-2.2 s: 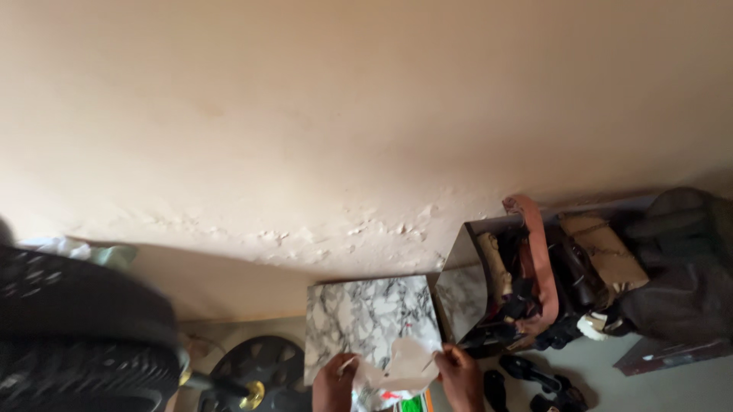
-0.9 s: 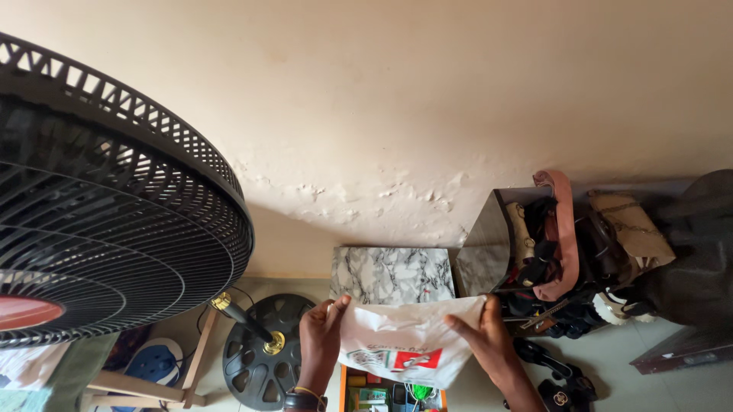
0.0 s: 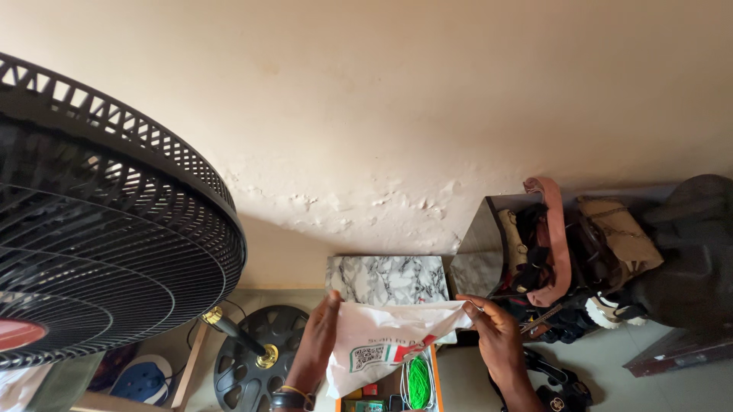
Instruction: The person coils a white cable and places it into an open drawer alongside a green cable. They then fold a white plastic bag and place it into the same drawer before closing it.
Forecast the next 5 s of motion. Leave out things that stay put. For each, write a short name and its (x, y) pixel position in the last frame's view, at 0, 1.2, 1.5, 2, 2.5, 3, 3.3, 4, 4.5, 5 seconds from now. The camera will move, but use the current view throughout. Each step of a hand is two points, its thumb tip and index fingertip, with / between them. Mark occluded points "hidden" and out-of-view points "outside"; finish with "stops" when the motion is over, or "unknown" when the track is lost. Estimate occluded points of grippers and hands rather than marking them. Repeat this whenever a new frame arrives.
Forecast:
white printed plastic bag: (387, 339) (406, 342) (405, 344) (408, 322) (393, 284) (404, 277) (403, 272) (420, 287) (419, 289) (410, 271)
left hand: (338, 296)/(346, 314) (338, 313)/(348, 311) (333, 302)/(344, 310) (335, 274)/(345, 284) (362, 245)/(376, 258) (345, 209)/(362, 221) (310, 212)/(329, 215) (317, 238)/(328, 218) (377, 355)/(379, 320) (360, 317)/(356, 328)
right hand: (468, 308)/(459, 300) (480, 310)/(480, 302) (479, 311)/(478, 305) (486, 293)/(485, 286) (454, 308)/(451, 284) (423, 312)/(420, 288) (445, 344)/(432, 318) (447, 340)/(435, 332) (459, 337)/(444, 327) (455, 314)/(439, 318)

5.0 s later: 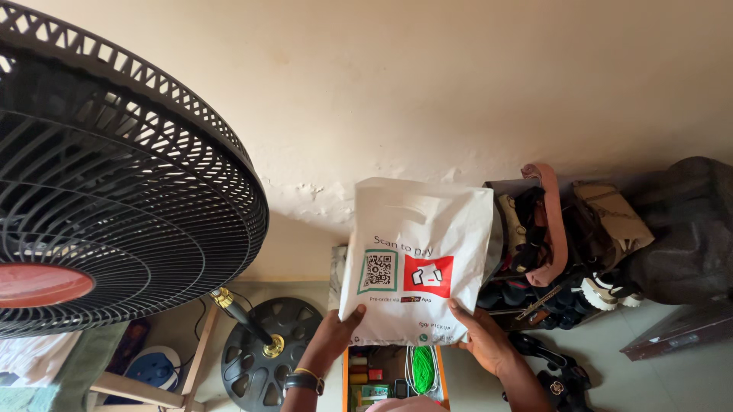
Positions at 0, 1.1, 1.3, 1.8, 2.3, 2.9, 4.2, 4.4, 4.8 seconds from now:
white printed plastic bag: (412, 263) (405, 272) (406, 268) (410, 284) (408, 275) (414, 269) (360, 284) (367, 286) (383, 289)
left hand: (364, 307)/(360, 319) (337, 273)/(342, 285) (328, 267)/(336, 274) (318, 259)/(313, 238) (311, 247)/(324, 260) (311, 208)/(325, 225) (339, 277)/(386, 265) (348, 278)/(394, 271) (364, 277)/(406, 276)
right hand: (456, 304)/(440, 309) (478, 288)/(473, 285) (487, 287)/(480, 288) (502, 288)/(506, 258) (501, 267)/(492, 273) (491, 296)/(496, 259) (402, 339)/(376, 304) (427, 309)/(387, 276) (374, 311)/(376, 299)

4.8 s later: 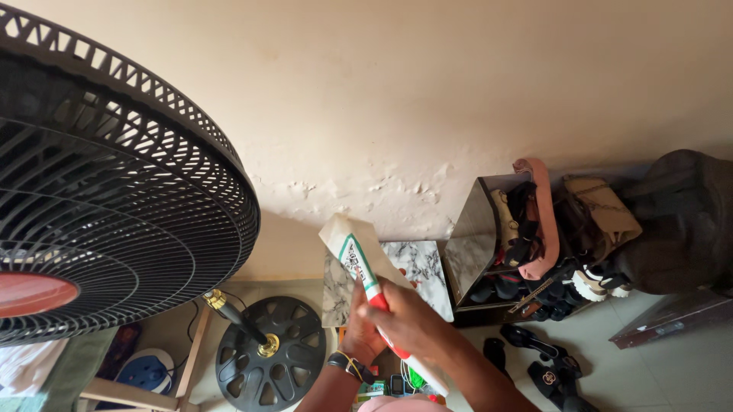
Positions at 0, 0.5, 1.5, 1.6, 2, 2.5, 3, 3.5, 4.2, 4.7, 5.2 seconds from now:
white printed plastic bag: (374, 288) (398, 290) (406, 291) (408, 292) (416, 293) (421, 296) (421, 294) (424, 291) (425, 293) (417, 289) (409, 292)
left hand: (356, 276)/(398, 275) (345, 267)/(398, 260) (375, 262)/(413, 268) (382, 267)/(412, 267) (359, 226)/(384, 227) (377, 214)/(370, 241) (368, 218)/(371, 236) (356, 217)/(365, 221) (365, 227)/(369, 228) (354, 219)/(362, 214) (367, 242)/(416, 254)
right hand: (365, 311)/(368, 299) (402, 273)/(387, 276) (405, 277)/(387, 296) (412, 279)/(394, 299) (422, 278)/(411, 308) (425, 283)/(414, 307) (434, 283)/(424, 306) (436, 282)/(426, 302) (435, 281)/(426, 304) (428, 302)/(415, 304) (413, 297)/(402, 300)

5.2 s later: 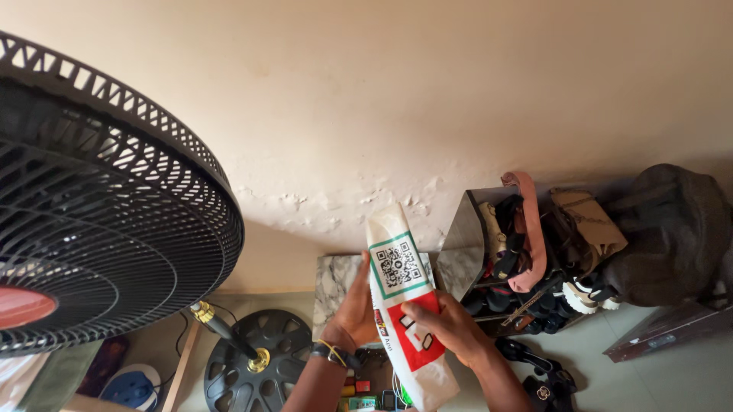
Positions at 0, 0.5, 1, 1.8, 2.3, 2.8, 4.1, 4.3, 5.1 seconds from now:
white printed plastic bag: (407, 302) (395, 315) (383, 307) (383, 305) (361, 318) (363, 319) (400, 314) (391, 302) (409, 284)
left hand: (365, 252)/(413, 264) (360, 261)/(390, 265) (350, 258)/(366, 255) (348, 271)/(371, 270) (350, 289)/(373, 284) (351, 294)/(368, 283) (357, 276)/(358, 296) (341, 264)/(359, 271) (331, 252)/(347, 264)
right hand: (410, 308)/(400, 310) (398, 321)/(388, 325) (398, 351)/(385, 341) (407, 315)/(387, 287) (359, 334)/(393, 276) (399, 301)/(399, 292) (416, 325)/(426, 278) (446, 337)/(455, 308) (510, 277)/(495, 279)

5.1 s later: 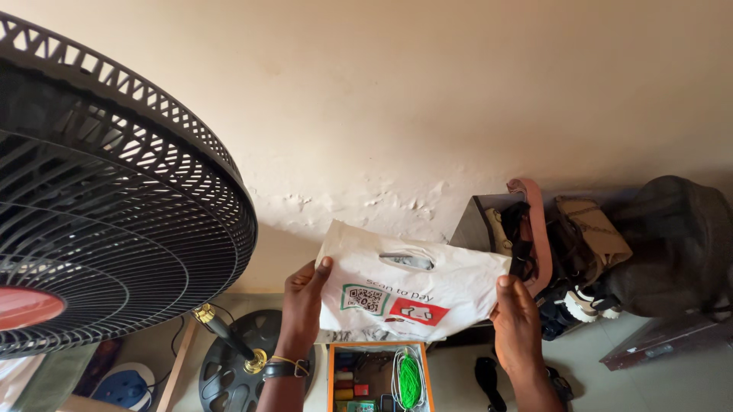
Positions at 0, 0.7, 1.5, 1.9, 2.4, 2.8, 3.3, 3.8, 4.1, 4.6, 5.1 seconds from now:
white printed plastic bag: (407, 288) (414, 305) (400, 307) (400, 290) (384, 306) (383, 311) (381, 312) (378, 312) (387, 316) (390, 279) (467, 261)
left hand: (328, 257)/(344, 269) (327, 262)/(343, 270) (385, 267)/(396, 275) (404, 280)/(400, 261) (376, 265)/(381, 254) (368, 268)/(376, 261) (369, 270)/(373, 258) (370, 268)/(375, 259) (372, 266)/(374, 261) (381, 227)/(353, 241) (459, 236)/(447, 234)
right hand: (505, 281)/(491, 282) (513, 273)/(499, 270) (424, 295)/(414, 302) (412, 312)/(397, 293) (413, 304)/(412, 267) (421, 312)/(427, 305) (416, 316)/(413, 292) (411, 330)/(413, 302) (418, 304)/(432, 291) (445, 255)/(467, 204) (390, 297)/(399, 267)

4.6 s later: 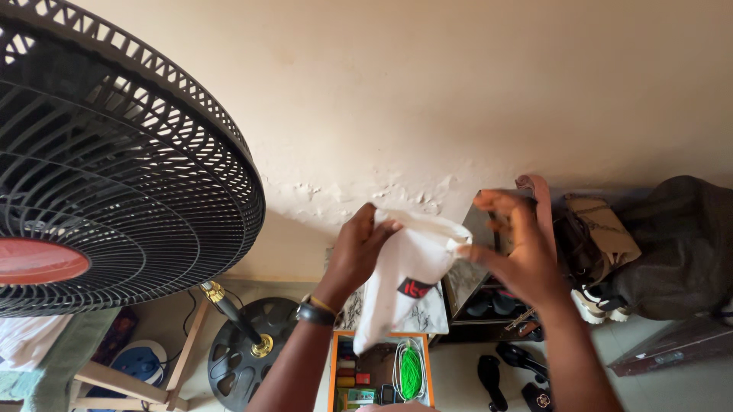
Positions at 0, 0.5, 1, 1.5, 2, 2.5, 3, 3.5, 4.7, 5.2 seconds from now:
white printed plastic bag: (404, 272) (482, 260) (482, 264) (445, 255) (450, 252) (434, 248) (441, 279) (439, 272) (470, 291) (479, 288)
left hand: (398, 220)/(369, 233) (476, 233)/(464, 231) (394, 270)/(366, 247) (398, 271)/(405, 265) (382, 264)/(364, 244) (406, 233)/(403, 249) (381, 222)/(381, 235) (403, 238)/(382, 253) (368, 289)/(368, 282) (352, 261)/(353, 258)
right hand: (461, 252)/(486, 202) (400, 291)/(411, 262) (448, 273)/(431, 265) (445, 268)/(425, 266) (453, 257)/(429, 254) (445, 265)/(417, 265) (467, 289)/(474, 268) (447, 238)/(466, 208) (483, 217)/(497, 206) (536, 235)/(540, 234)

